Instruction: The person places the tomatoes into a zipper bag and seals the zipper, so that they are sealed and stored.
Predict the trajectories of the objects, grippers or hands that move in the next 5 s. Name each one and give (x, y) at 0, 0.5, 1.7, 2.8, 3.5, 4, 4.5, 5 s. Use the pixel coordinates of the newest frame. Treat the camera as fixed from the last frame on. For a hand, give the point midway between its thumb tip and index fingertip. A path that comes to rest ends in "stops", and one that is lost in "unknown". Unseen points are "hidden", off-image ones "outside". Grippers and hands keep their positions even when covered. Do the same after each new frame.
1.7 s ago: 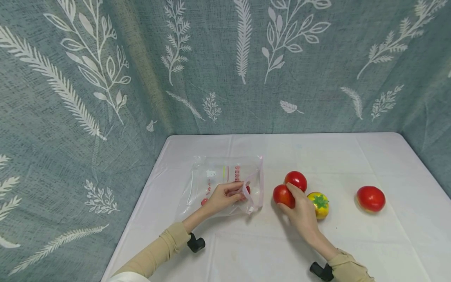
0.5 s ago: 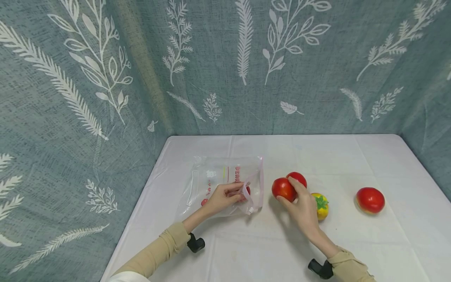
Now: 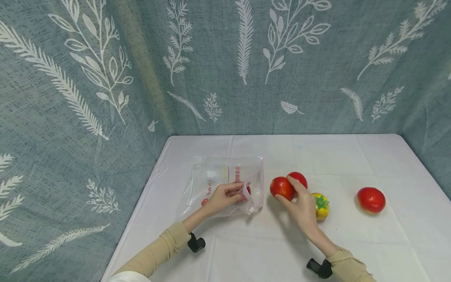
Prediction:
red tomato: (282, 189) (277, 188) (265, 191) (261, 192) (255, 193) (251, 193) (248, 192) (245, 192)
red tomato: (242, 193) (242, 193) (242, 193) (242, 193) (234, 189) (228, 188) (225, 187) (222, 186)
right hand: (272, 185) (267, 185) (256, 187) (252, 188) (246, 187) (241, 188) (239, 188) (235, 188)

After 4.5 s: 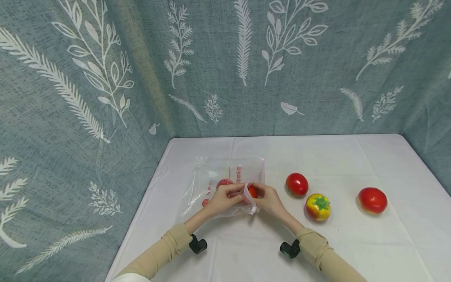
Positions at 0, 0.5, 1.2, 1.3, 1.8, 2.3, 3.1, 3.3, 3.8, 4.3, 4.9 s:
red tomato: (226, 188) (223, 187) (219, 185) stops
right hand: (240, 189) (236, 189) (232, 189) (232, 189) (232, 188) (239, 187) (251, 183) (253, 182) (260, 178) (269, 175) (278, 170)

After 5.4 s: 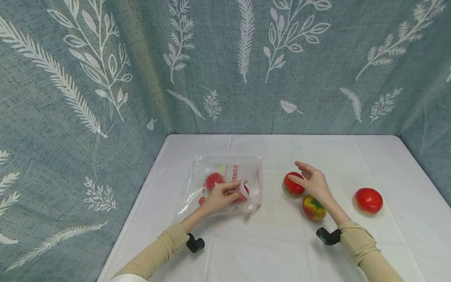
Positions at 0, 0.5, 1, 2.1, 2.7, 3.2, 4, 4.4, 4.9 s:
red tomato: (294, 183) (294, 183) (294, 183) (294, 184) (295, 182) (296, 178) (293, 172) (292, 170) (287, 169)

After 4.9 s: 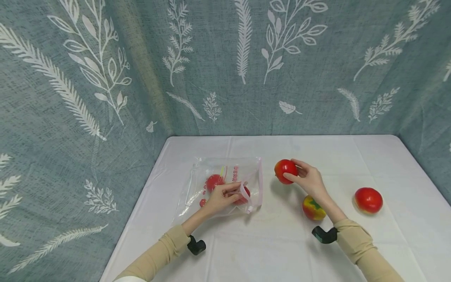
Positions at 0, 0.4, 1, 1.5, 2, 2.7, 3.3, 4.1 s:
red tomato: (286, 172) (281, 173) (274, 178) (268, 183) (264, 187) (259, 191) (255, 191) (248, 192)
right hand: (278, 165) (273, 167) (267, 172) (260, 177) (255, 180) (249, 185) (245, 185) (238, 187)

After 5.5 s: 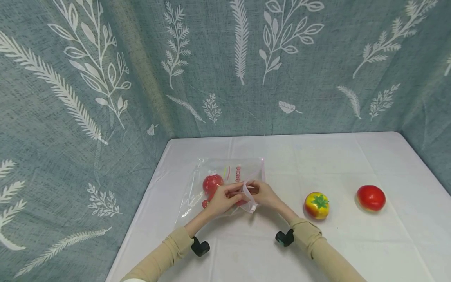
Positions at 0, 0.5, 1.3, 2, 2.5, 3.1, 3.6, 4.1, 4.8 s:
right hand: (235, 189) (246, 188) (260, 185) (272, 180) (280, 178) (291, 177) (301, 179) (304, 185) (303, 196)

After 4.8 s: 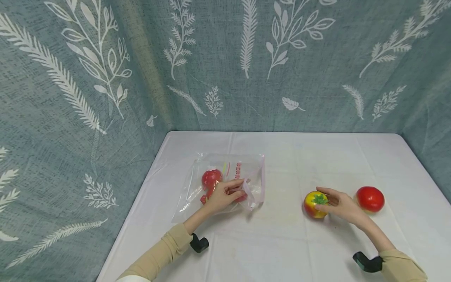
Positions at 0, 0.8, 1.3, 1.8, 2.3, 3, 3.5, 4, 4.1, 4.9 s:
yellow-red tomato with green stem: (316, 204) (317, 204) (316, 204) (317, 201) (317, 196) (315, 185) (311, 184) (304, 183) (302, 183) (289, 182)
right hand: (304, 194) (304, 195) (304, 195) (305, 193) (306, 188) (306, 177) (302, 175) (294, 175) (292, 175) (279, 175)

